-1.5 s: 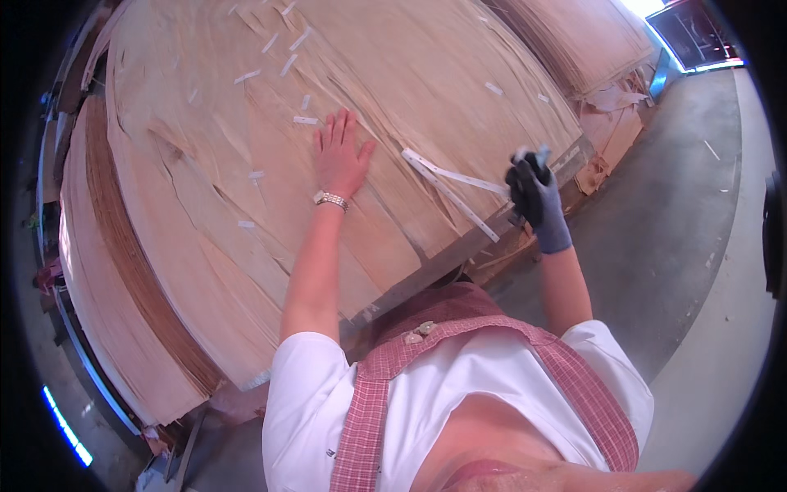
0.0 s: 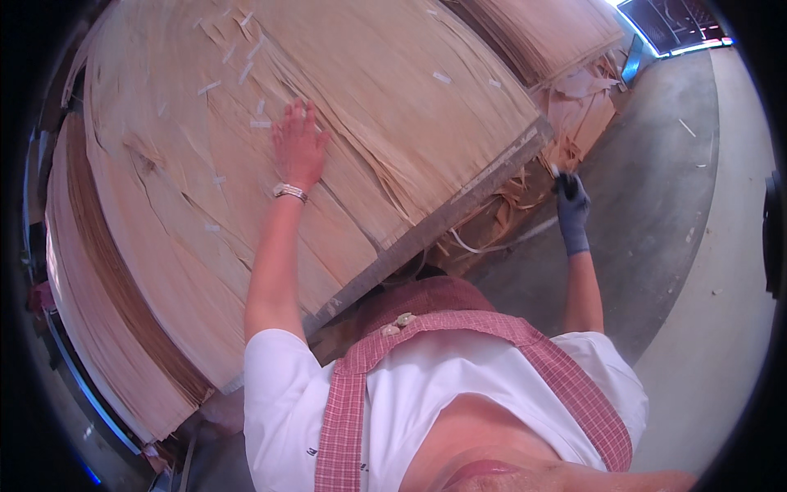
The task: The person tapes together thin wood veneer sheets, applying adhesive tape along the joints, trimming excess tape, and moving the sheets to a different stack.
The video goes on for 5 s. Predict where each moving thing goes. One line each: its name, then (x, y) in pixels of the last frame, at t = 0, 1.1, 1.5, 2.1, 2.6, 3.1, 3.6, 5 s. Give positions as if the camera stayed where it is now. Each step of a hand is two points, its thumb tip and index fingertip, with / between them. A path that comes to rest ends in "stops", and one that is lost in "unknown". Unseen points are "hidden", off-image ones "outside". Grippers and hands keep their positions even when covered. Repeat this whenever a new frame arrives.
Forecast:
white adhesive tape strip: (504, 244) (358, 94) (300, 77) (332, 121) (427, 141) (356, 150) (295, 138) (214, 199)
small utility knife: (556, 175) (297, 53) (299, 54) (347, 120) (368, 83) (281, 126) (288, 119) (140, 176)
left hand: (328, 129)/(307, 99) (295, 84)/(287, 69) (297, 83)/(290, 66) (301, 87)/(298, 70) (278, 157)/(257, 141) (304, 178)/(279, 163) (283, 167)/(281, 137) (154, 209)/(137, 204)
right hand: (560, 178)/(560, 175) (295, 70)/(302, 71) (299, 70)/(310, 66) (356, 130)/(351, 125) (364, 99)/(362, 104) (288, 141)/(294, 144) (291, 134)/(305, 128) (145, 190)/(150, 190)

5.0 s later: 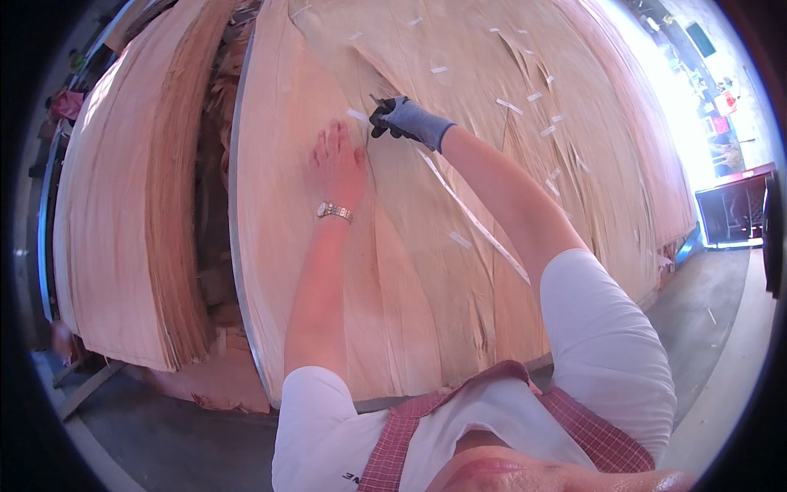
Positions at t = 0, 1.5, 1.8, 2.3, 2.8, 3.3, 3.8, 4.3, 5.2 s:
white adhesive tape strip: (461, 207) (392, 213) (393, 210) (487, 232) (542, 391) (542, 379) (525, 357) (532, 363) (425, 368)
small utility knife: (379, 102) (395, 189) (404, 208) (444, 330) (580, 421) (535, 317) (510, 293) (531, 298) (457, 348)
left hand: (359, 148)/(340, 122) (388, 235)/(378, 208) (399, 238)/(390, 212) (387, 234)/(382, 207) (385, 226)/(381, 199) (399, 316)/(388, 298) (480, 323)/(482, 303) (493, 328)/(484, 310) (379, 369)/(371, 374)
right hand: (372, 121)/(374, 125) (388, 212)/(392, 217) (415, 216)/(416, 207) (455, 324)/(443, 314) (584, 423)/(585, 414) (523, 331)/(516, 325) (503, 306)/(499, 304) (517, 311)/(511, 306) (452, 369)/(458, 364)

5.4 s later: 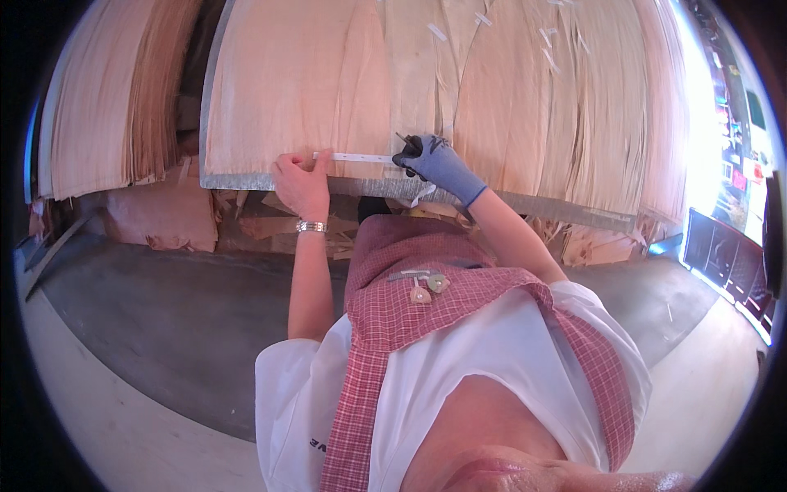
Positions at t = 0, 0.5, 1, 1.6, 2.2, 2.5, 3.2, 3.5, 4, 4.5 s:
white adhesive tape strip: (369, 157) (391, 160) (411, 158) (244, 84) (181, 31) outside outside outside hidden hidden
small utility knife: (406, 141) (403, 160) (435, 169) (260, 116) outside outside outside outside outside hidden
left hand: (319, 155)/(303, 155) (391, 187)/(397, 156) (380, 176)/(387, 143) (244, 65)/(240, 63) outside outside outside outside unknown
right hand: (396, 158)/(408, 162) (407, 172)/(414, 163) (428, 182)/(430, 172) (243, 113)/(254, 107) outside outside outside outside unknown

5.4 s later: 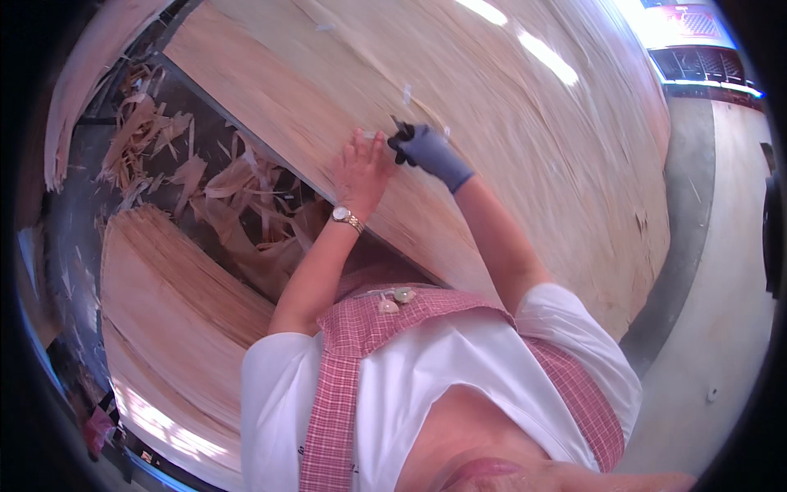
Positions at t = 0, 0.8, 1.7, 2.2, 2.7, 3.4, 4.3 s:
white adhesive tape strip: (379, 137) (253, 10) hidden hidden hidden hidden hidden
small utility knife: (400, 127) outside (289, 33) (433, 209) (524, 315) (555, 324) (586, 321)
left hand: (384, 164)/(379, 131) (229, 24)/(215, 13) (276, 60)/(273, 34) (273, 44)/(273, 26) (504, 265)/(524, 266) (542, 309)/(559, 302) (564, 300)/(575, 287)
right hand: (392, 141)/(400, 144) (219, 2)/(227, 2) (282, 42)/(290, 39) (427, 214)/(431, 208) (522, 307)/(518, 306) (555, 320)/(552, 321) (583, 324)/(587, 322)

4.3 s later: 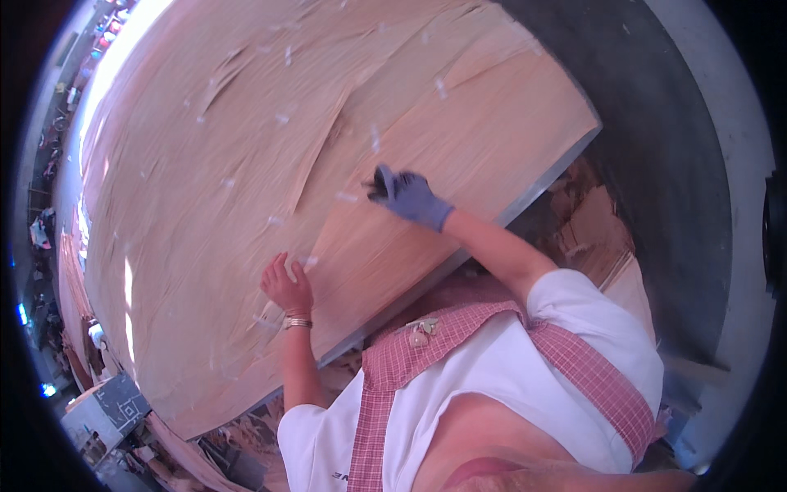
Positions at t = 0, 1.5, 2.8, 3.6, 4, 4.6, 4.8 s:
small utility knife: (373, 184) (544, 85) hidden hidden hidden (473, 8) outside
wide reddish veneer offcut: hidden (502, 19) (468, 22) (482, 40) (477, 36) stops
left hand: (299, 267)/(280, 250) (483, 14)/outside (468, 20)/(449, 6) (470, 21)/(451, 8) (468, 22)/(450, 9) (469, 30)/(449, 17) (477, 36)/(458, 26)
right hand: (372, 197)/(380, 175) (544, 84)/(542, 87) (460, 53)/(460, 57) (481, 59)/(480, 63) (478, 59)/(472, 62) (470, 10)/(473, 15) outside

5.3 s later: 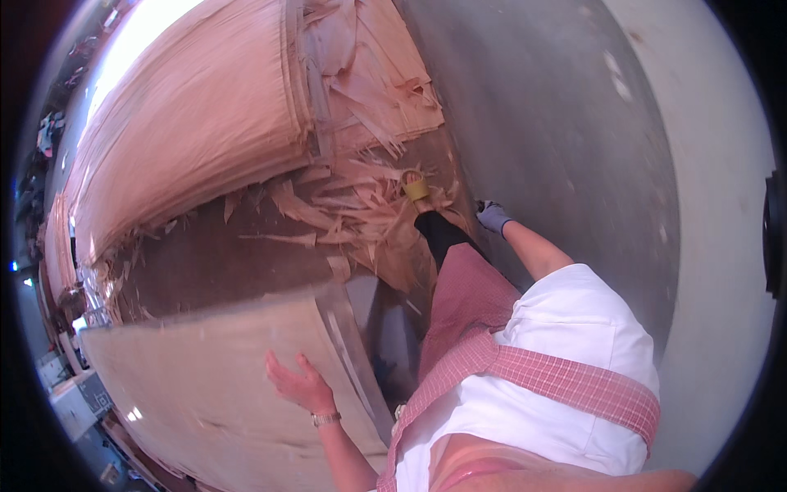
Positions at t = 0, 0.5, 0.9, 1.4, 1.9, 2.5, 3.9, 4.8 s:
small utility knife: (480, 205) (415, 112) (416, 92) (395, 88) (409, 93) (389, 181) (337, 88) (269, 437)
bunch of long veneer strips: (344, 55) (344, 55) (344, 55) (359, 59) (360, 58) (319, 123) (269, 288) outside
left hand: (298, 357)/(271, 354) (299, 334)/(264, 340) (289, 299)/(256, 306) (279, 300)/(251, 309) (289, 311)/(264, 321) (306, 347)/(267, 356) (308, 354)/(286, 306) outside
right hand: (475, 210)/(478, 204) (415, 114)/(418, 110) (412, 97)/(414, 93) (390, 95)/(394, 89) (406, 96)/(411, 96) (373, 191)/(380, 189) (336, 91)/(334, 84) (196, 382)/(213, 383)

